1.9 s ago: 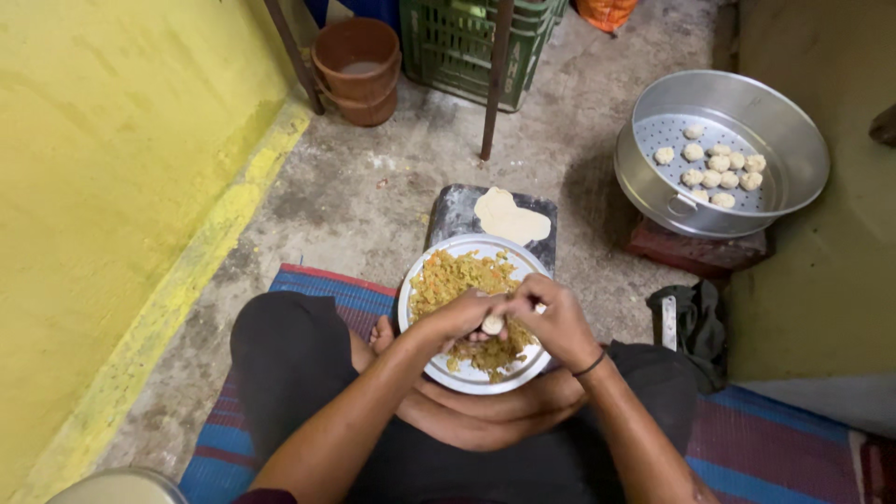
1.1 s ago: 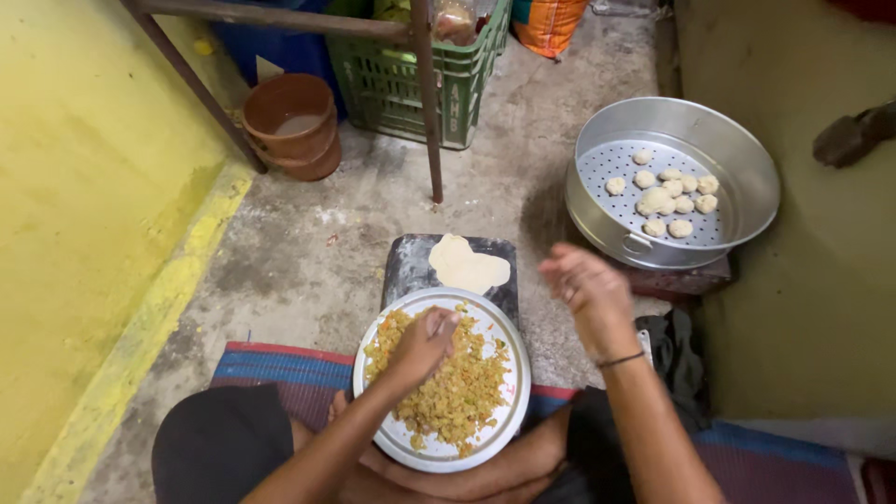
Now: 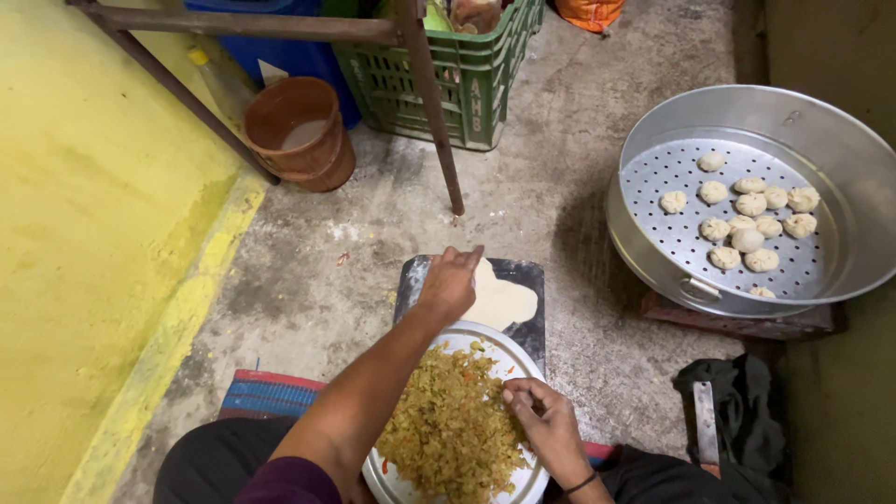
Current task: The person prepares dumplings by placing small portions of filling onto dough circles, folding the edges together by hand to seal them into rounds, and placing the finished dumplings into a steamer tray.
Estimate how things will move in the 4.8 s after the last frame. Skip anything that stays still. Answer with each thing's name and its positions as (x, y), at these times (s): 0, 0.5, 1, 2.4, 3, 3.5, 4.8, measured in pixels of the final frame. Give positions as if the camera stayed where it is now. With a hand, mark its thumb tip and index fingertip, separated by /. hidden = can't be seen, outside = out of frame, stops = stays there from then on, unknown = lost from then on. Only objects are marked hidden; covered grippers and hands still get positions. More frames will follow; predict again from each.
dough circle dumpling: (479, 272) (461, 276) (464, 286) (472, 292) (422, 357) (424, 381) (441, 408)
round metal plate of filling: (456, 417) (455, 419) (456, 420) (447, 437) stops
left hand: (467, 277)/(478, 246) (461, 282)/(454, 267) (462, 293)/(455, 280) (467, 283)/(486, 295) (409, 360)/(412, 357) (411, 403)/(412, 394) (411, 444)/(430, 421)
right hand: (509, 398)/(504, 394) (506, 397)/(502, 392) (512, 399)/(507, 395) (521, 335)/(516, 326) (447, 435)/(449, 400) (491, 430)/(495, 408) (495, 441)/(492, 426)

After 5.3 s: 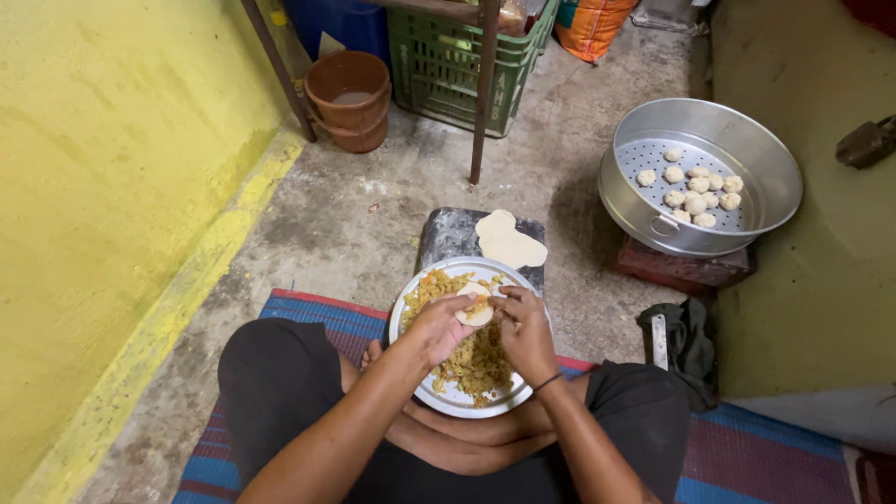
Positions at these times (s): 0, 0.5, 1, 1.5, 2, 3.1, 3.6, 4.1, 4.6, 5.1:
dough circle dumpling: (475, 304) (477, 301) (471, 301) (484, 308) (483, 307) (473, 310) (475, 318) (478, 320) stops
left hand: (473, 296)/(480, 290) (480, 305)/(485, 290) (473, 301)/(478, 293) (486, 308)/(487, 294) (488, 306)/(485, 289) (478, 307)/(481, 294) (480, 311)/(487, 299) (480, 310)/(487, 301) (479, 311)/(486, 307) (482, 315)/(484, 311)
right hand: (504, 318)/(491, 300) (507, 330)/(487, 303) (500, 319)/(502, 305) (501, 313)/(509, 293) (500, 305)/(504, 303) (490, 311)/(493, 308) (492, 309)/(493, 305) (495, 313)/(498, 310) (492, 319)/(498, 314) (495, 320)/(503, 317)

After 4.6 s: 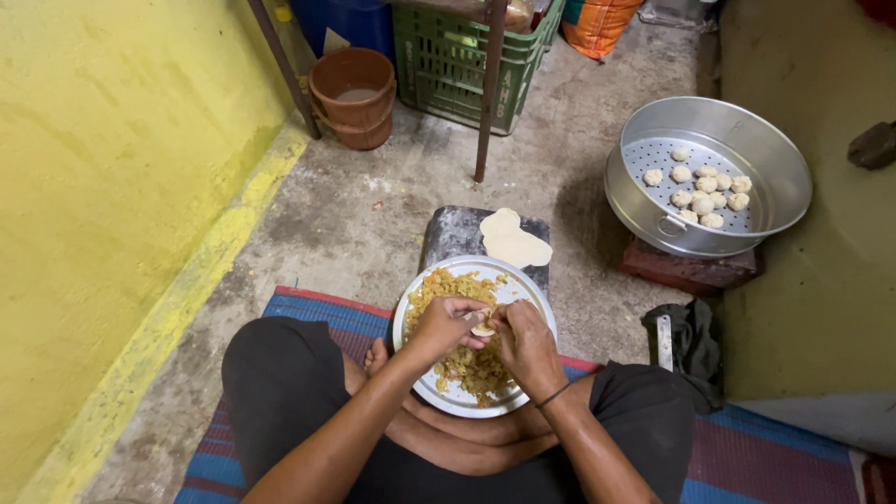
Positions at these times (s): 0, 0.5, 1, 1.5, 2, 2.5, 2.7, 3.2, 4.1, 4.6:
dough circle dumpling: (482, 323) (487, 326) (488, 325) (490, 322) (504, 316) (506, 324) (499, 327) (500, 317) (481, 331) (474, 310)
left hand: (483, 314)/(490, 309) (486, 318)/(488, 314) (487, 316)/(496, 312) (493, 315)/(499, 312) (498, 317)/(505, 305) (486, 332)/(503, 320) (487, 323)/(498, 317) (497, 321)/(495, 290) (486, 296)/(487, 332) (477, 293)/(483, 302)
right hand: (496, 322)/(502, 318) (499, 323)/(507, 320) (502, 323)/(504, 314) (503, 320)/(507, 315) (513, 317)/(514, 313) (507, 324)/(505, 316) (504, 327)/(502, 315) (512, 317)/(510, 314) (490, 331)/(495, 327) (553, 291)/(548, 292)

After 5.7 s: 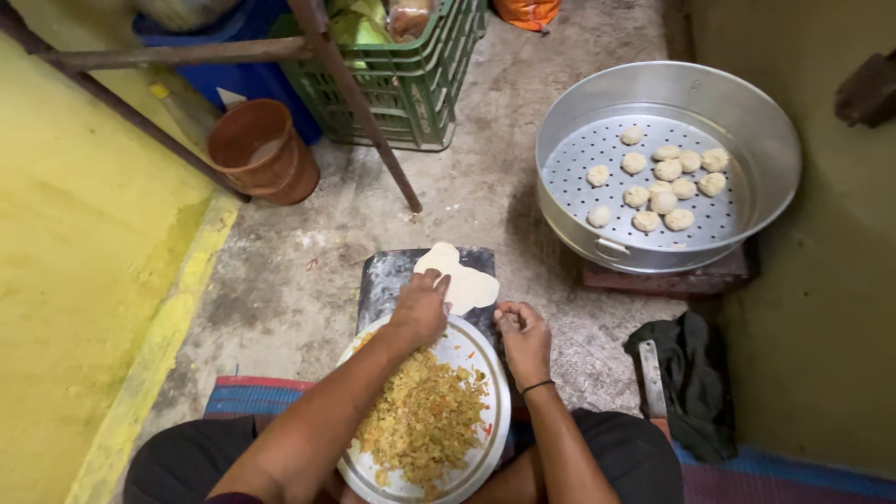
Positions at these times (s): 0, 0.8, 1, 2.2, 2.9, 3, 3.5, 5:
dough circle dumpling: (451, 290) (458, 294) (457, 293) (452, 280) (470, 311) (461, 333) (382, 361) (383, 401)
left hand: (447, 305)/(446, 278) (453, 293)/(449, 278) (451, 289)/(449, 282) (453, 279)/(448, 277) (449, 299)/(457, 299) (437, 319)/(450, 321) (357, 345)/(383, 344) (362, 401)/(377, 390)
right hand: (498, 313)/(498, 311) (495, 315)/(494, 316) (494, 314)/(492, 315) (490, 314)/(488, 317) (497, 313)/(478, 321) (481, 325)/(464, 330) (378, 400)/(373, 386) (432, 416)/(435, 402)

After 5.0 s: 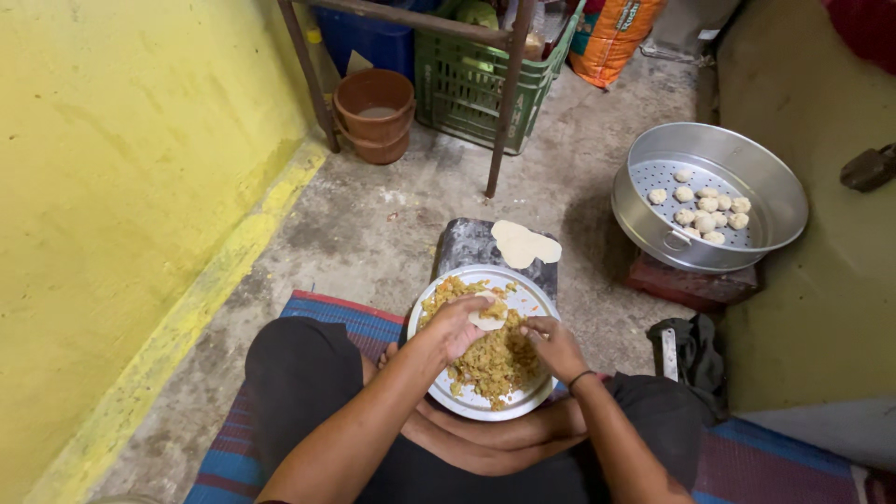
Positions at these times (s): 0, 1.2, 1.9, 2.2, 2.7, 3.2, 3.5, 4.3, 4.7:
left hand: (488, 299)/(495, 296) (493, 304)/(499, 299) (496, 315)/(500, 298) (501, 317)/(504, 302) (500, 316)/(506, 300) (501, 312)/(509, 304) (504, 316)/(511, 310) stops
right hand: (527, 329)/(526, 321) (525, 306)/(532, 311) (537, 316)/(528, 300) (531, 318)/(523, 307) (530, 322)/(528, 308) (522, 316)/(521, 311) stops

